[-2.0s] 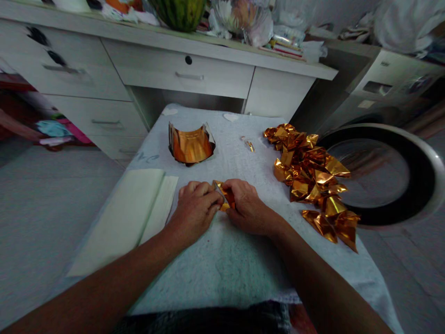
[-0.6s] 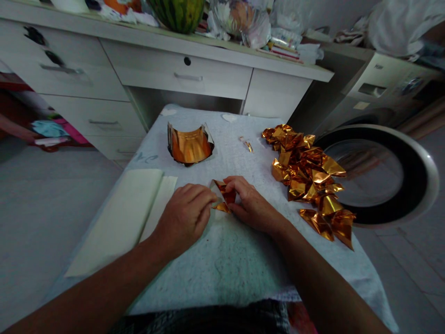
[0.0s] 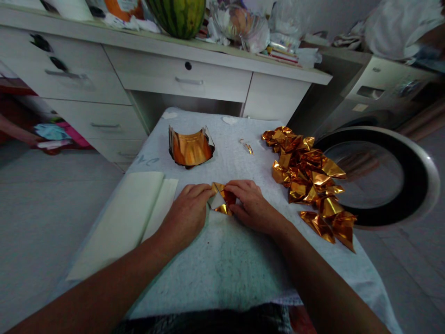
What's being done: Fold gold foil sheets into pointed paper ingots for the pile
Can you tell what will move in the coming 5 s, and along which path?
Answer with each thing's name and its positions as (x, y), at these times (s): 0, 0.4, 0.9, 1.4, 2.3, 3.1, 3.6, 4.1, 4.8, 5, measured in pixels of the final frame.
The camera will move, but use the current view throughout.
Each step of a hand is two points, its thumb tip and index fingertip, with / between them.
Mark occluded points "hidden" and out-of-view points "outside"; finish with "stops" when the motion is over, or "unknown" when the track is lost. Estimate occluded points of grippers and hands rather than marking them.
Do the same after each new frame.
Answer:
left hand: (202, 201)/(219, 194) (207, 198)/(218, 193) (203, 198)/(216, 190) (205, 197)/(215, 198) (215, 200)/(219, 201) (214, 202)/(209, 205) (201, 209)/(213, 210) (212, 206)/(214, 206) stops
right hand: (232, 205)/(222, 192) (235, 204)/(225, 195) (230, 206)/(232, 205) (236, 207)/(231, 208) (237, 199)/(236, 201) (238, 208)/(236, 209) (235, 209)/(231, 211) (237, 205)/(233, 210) (235, 205)/(229, 209) (236, 205)/(228, 210)

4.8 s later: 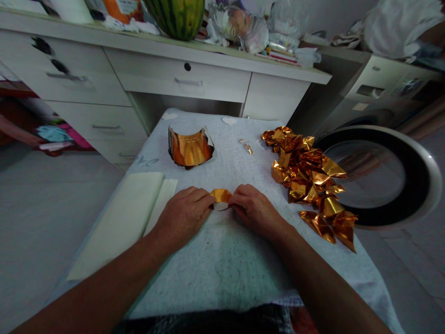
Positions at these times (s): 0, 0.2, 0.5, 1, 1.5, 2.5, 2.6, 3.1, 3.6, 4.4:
right hand: (234, 205)/(228, 210) (235, 206)/(228, 210) (234, 205)/(229, 210) (233, 202)/(230, 204) (230, 199)/(231, 205) (231, 197)/(234, 202) (231, 198)/(234, 202) (228, 197)/(221, 201) (227, 197)/(218, 199) (217, 203)/(220, 194)

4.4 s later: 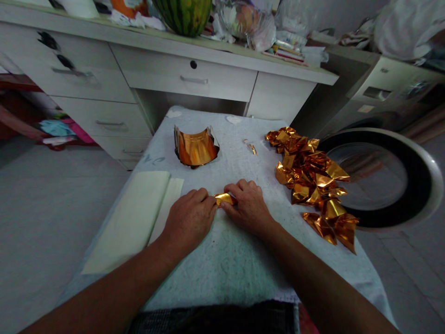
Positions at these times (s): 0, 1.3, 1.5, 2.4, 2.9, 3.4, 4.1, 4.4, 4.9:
left hand: (215, 205)/(214, 207) (211, 216)/(220, 210) (204, 219)/(212, 215) (205, 218)/(214, 214) (204, 220)/(214, 215) (213, 212)/(221, 208) (213, 201)/(218, 199) (216, 200)/(222, 196) (218, 199)/(223, 196)
right hand: (222, 203)/(224, 194) (228, 197)/(224, 192) (228, 198)/(224, 192) (228, 200)/(232, 186) (238, 200)/(238, 183) (244, 196)/(239, 189) (233, 199)/(229, 200) (235, 199)/(231, 195) (234, 195)/(230, 196)

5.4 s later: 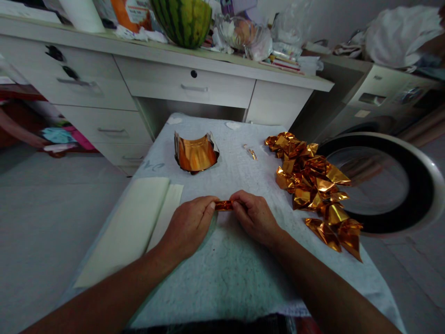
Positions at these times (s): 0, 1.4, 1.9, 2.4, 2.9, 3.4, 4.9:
folded gold foil ingot: (223, 205) (220, 208) (221, 208) (220, 207) (222, 207) (223, 207) (265, 156)
left hand: (216, 203)/(221, 210) (213, 204)/(217, 208) (211, 206)/(216, 208) (212, 204)/(218, 202) (213, 208)/(219, 208) (215, 209)/(221, 207) (220, 211)/(219, 197)
right hand: (234, 204)/(229, 208) (229, 206)/(226, 208) (232, 205)/(229, 207) (231, 205)/(229, 207) (233, 204)/(231, 208) (234, 202)/(231, 206) (276, 168)/(280, 163)

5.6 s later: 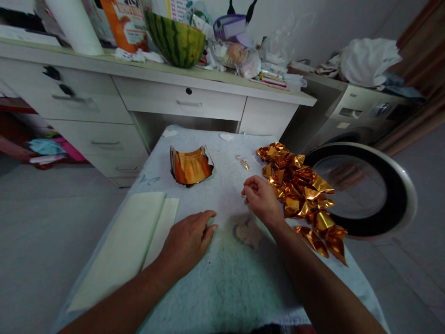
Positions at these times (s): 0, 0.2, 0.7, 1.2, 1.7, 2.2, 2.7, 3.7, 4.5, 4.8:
gold foil sheet: (191, 167) (191, 167) (191, 167) (191, 168) (196, 173) (215, 185) (218, 187) (210, 226) (217, 218) (215, 216)
left hand: (213, 226)/(216, 217) (212, 227)/(217, 223) (202, 212)/(210, 215) (201, 212)/(209, 211) (202, 213)/(208, 210) (200, 210)/(203, 211) (203, 209)/(204, 196) (200, 203)/(195, 191) (204, 208)/(207, 201) (212, 217)/(207, 201)
right hand: (245, 189)/(244, 188) (236, 195)/(233, 192) (214, 185)/(219, 185) (208, 171)/(210, 177) (217, 178)/(216, 172) (237, 184)/(237, 187) (243, 187)/(248, 189) (232, 228)/(227, 233) (228, 209)/(235, 199) (228, 210)/(234, 192)

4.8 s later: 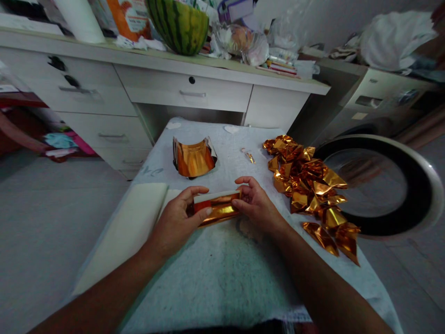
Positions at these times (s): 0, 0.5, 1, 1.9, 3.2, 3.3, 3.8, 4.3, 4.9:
left hand: (214, 209)/(209, 193) (211, 205)/(209, 202) (209, 202)/(208, 206) (209, 202)/(207, 208) (206, 207)/(207, 201) (206, 206)/(207, 199) (226, 234)/(232, 211) (231, 242)/(234, 212) (230, 243)/(233, 211)
right hand: (231, 203)/(237, 185) (232, 196)/(235, 201) (233, 196)/(236, 201) (235, 195)/(237, 201) (233, 200)/(232, 197) (234, 199)/(234, 192) stops

